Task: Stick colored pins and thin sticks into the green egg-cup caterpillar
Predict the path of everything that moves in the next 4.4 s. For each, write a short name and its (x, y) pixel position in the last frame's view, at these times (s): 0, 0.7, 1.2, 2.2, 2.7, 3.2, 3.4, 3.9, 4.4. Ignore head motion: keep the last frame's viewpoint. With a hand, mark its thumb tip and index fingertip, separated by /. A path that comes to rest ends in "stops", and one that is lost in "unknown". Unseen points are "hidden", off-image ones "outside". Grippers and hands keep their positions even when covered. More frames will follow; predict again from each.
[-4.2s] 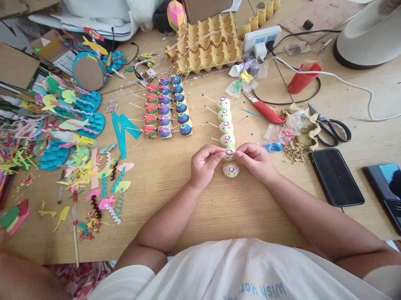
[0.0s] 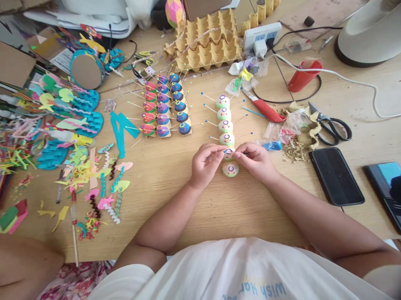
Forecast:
thin stick with blue bead tip: (230, 152) (229, 152) (229, 153) (222, 153) (211, 148) stops
left hand: (224, 153)/(227, 149) (223, 151)/(225, 154) (228, 154)/(226, 154) (226, 154)/(226, 154) (215, 146)/(213, 148) stops
right hand: (232, 153)/(235, 158) (230, 155)/(234, 158) (230, 156)/(233, 159) (231, 155)/(230, 156) (229, 156)/(227, 149) (227, 157)/(227, 148) (227, 156)/(227, 149) (228, 156)/(227, 145) (229, 154)/(227, 144)

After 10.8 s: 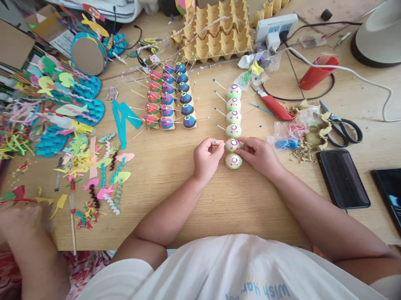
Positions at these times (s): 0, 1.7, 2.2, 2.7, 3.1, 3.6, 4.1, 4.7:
thin stick with blue bead tip: hidden hidden hidden (249, 140) (241, 154) (242, 158) (239, 154) (238, 151)
right hand: (236, 150)/(232, 140) (235, 151)/(231, 140) (244, 150)/(238, 143) (255, 136)/(252, 138) (261, 137)/(255, 125) (246, 156)/(240, 129) (241, 159)/(241, 130) (247, 148)/(243, 144)

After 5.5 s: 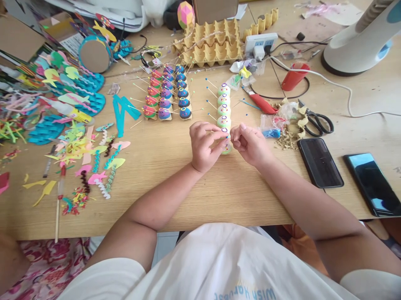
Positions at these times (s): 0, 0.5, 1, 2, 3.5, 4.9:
thin stick with blue bead tip: (228, 136) (227, 135) (223, 129) (205, 149) (228, 138) (227, 137)
left hand: (228, 137)/(226, 135) (229, 136)/(226, 134) (217, 134)/(218, 128) (198, 150)/(199, 152) (223, 144)/(226, 141) (223, 143)/(226, 139)
right hand: (242, 119)/(237, 139) (227, 136)/(228, 138) (238, 121)/(243, 134) (241, 121)/(238, 130) (234, 130)/(233, 135) (236, 129)/(230, 134)

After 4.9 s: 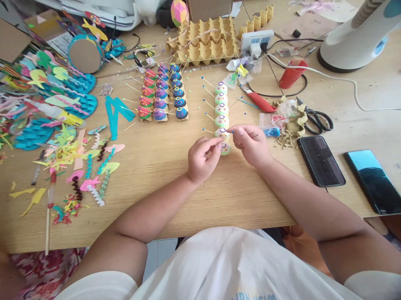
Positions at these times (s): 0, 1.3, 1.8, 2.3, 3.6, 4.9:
thin stick with blue bead tip: (226, 137) (226, 137) (225, 136) (224, 140) (242, 123) (239, 126)
left hand: (221, 143)/(224, 140) (220, 143)/(224, 140) (220, 142)/(224, 139) (221, 142)/(222, 144) (207, 141)/(209, 129) (214, 140)/(216, 129)
right hand: (235, 128)/(228, 134) (234, 129)/(225, 133) (232, 132)/(224, 132) (223, 141)/(222, 140) (235, 124)/(239, 131) (232, 127)/(235, 133)

